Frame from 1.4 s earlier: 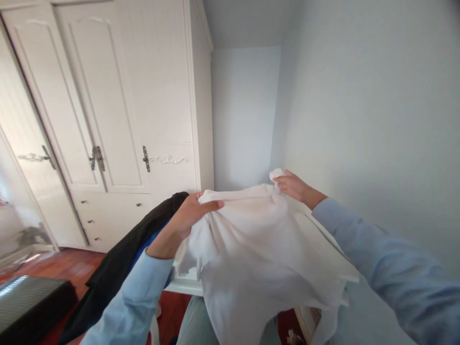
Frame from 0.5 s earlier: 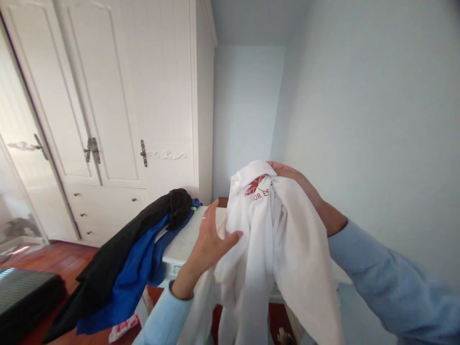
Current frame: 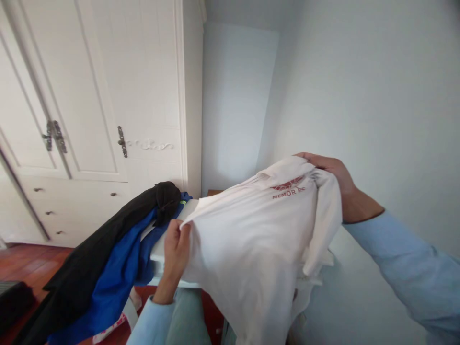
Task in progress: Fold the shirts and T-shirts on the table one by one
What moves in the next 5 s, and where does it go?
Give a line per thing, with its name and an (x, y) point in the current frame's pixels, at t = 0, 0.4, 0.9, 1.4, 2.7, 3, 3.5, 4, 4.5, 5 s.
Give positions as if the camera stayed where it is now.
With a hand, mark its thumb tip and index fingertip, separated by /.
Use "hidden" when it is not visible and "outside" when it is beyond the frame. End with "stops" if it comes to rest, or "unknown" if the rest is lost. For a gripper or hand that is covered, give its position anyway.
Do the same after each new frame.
white T-shirt with red leaf logo: (255, 240) (235, 250) (232, 232) (225, 248) (234, 250) (243, 250) (242, 248) (240, 250) (237, 250) (235, 251)
left hand: (191, 223)/(189, 234) (190, 223)/(186, 223) (199, 186)/(196, 180) (201, 217)/(201, 215) (204, 223)/(200, 213) (198, 217)/(199, 213) (183, 201)/(185, 197) (218, 213)/(217, 212) (212, 211)/(206, 204) (222, 231)/(218, 224)
right hand: (301, 162)/(294, 160) (312, 216)/(302, 204) (277, 184)/(278, 182) (261, 225)/(256, 217) (269, 219)/(268, 215) (276, 218)/(275, 214) (276, 219)/(275, 215) (259, 212)/(257, 210) (250, 210)/(249, 208) (208, 211)/(201, 206)

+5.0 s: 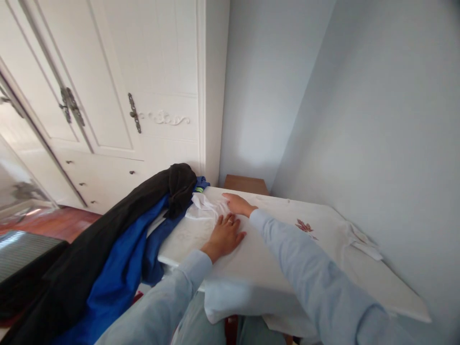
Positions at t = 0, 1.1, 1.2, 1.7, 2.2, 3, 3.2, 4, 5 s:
left hand: (245, 233)/(240, 221) (242, 233)/(239, 231) (242, 233)/(239, 230) (240, 233)/(238, 231) (239, 233)/(237, 231) (234, 225)/(231, 212) (230, 222)/(228, 210) (233, 198)/(230, 199) (248, 203)/(245, 193)
right hand: (227, 203)/(219, 196) (211, 196)/(209, 195) (209, 189)/(206, 188) (213, 181)/(213, 173) (204, 200)/(202, 198) (305, 216)/(301, 208) (325, 223)/(324, 217) (321, 210)/(312, 204) (279, 206)/(277, 201)

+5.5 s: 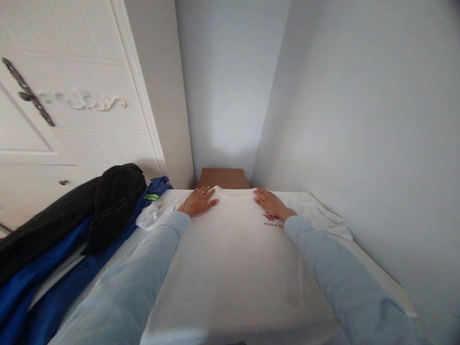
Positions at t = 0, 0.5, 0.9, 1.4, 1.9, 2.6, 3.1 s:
left hand: (217, 200)/(214, 189) (217, 200)/(214, 188) (215, 199)/(214, 191) (222, 209)/(220, 203) (225, 220)/(222, 206) stops
right hand: (254, 198)/(252, 192) (254, 198)/(252, 192) (255, 198)/(253, 192) (264, 204)/(263, 202) (288, 225)/(284, 214) (252, 224)/(254, 209) (252, 223)/(254, 209)

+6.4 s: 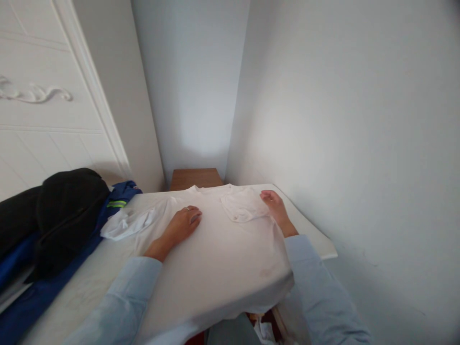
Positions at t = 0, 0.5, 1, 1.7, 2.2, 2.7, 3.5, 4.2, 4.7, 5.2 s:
white T-shirt with red leaf logo: (219, 255) (218, 256) (219, 256) (221, 258) (205, 266) stops
left hand: (199, 217)/(202, 216) (199, 218)/(204, 217) (200, 220)/(204, 218) (199, 221)/(204, 218) (145, 209)/(148, 202) (133, 198)/(132, 200) (118, 205)/(114, 202) (128, 213)/(122, 194) (119, 208)/(117, 213) (107, 190)/(102, 205)
right hand: (263, 196)/(263, 195) (249, 209)/(249, 204) (241, 226)/(242, 218) (241, 222)/(241, 227) stops

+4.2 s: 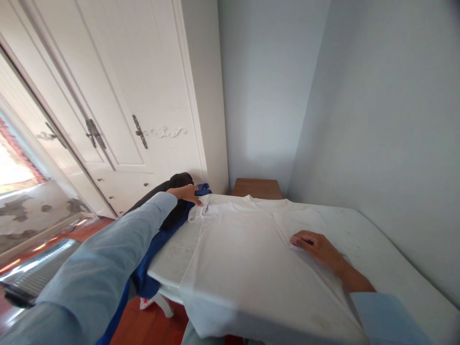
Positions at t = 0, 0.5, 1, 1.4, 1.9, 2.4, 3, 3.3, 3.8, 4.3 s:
left hand: (202, 204)/(201, 190) (198, 200)/(196, 203) (194, 186)/(190, 195) (218, 196)/(217, 185) (207, 212)/(211, 203) (210, 213)/(210, 210) (208, 213)/(210, 212) (207, 213)/(208, 207) (212, 218)/(218, 213) (215, 217)/(216, 209)

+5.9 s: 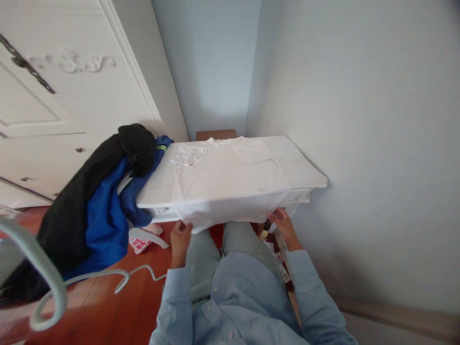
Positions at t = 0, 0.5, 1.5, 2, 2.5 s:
white T-shirt with red leaf logo: (229, 182) (231, 192) (230, 195) stops
left hand: (190, 223)/(189, 225) (188, 231)/(182, 234) (196, 248)/(197, 243) (187, 245)/(186, 247) unknown

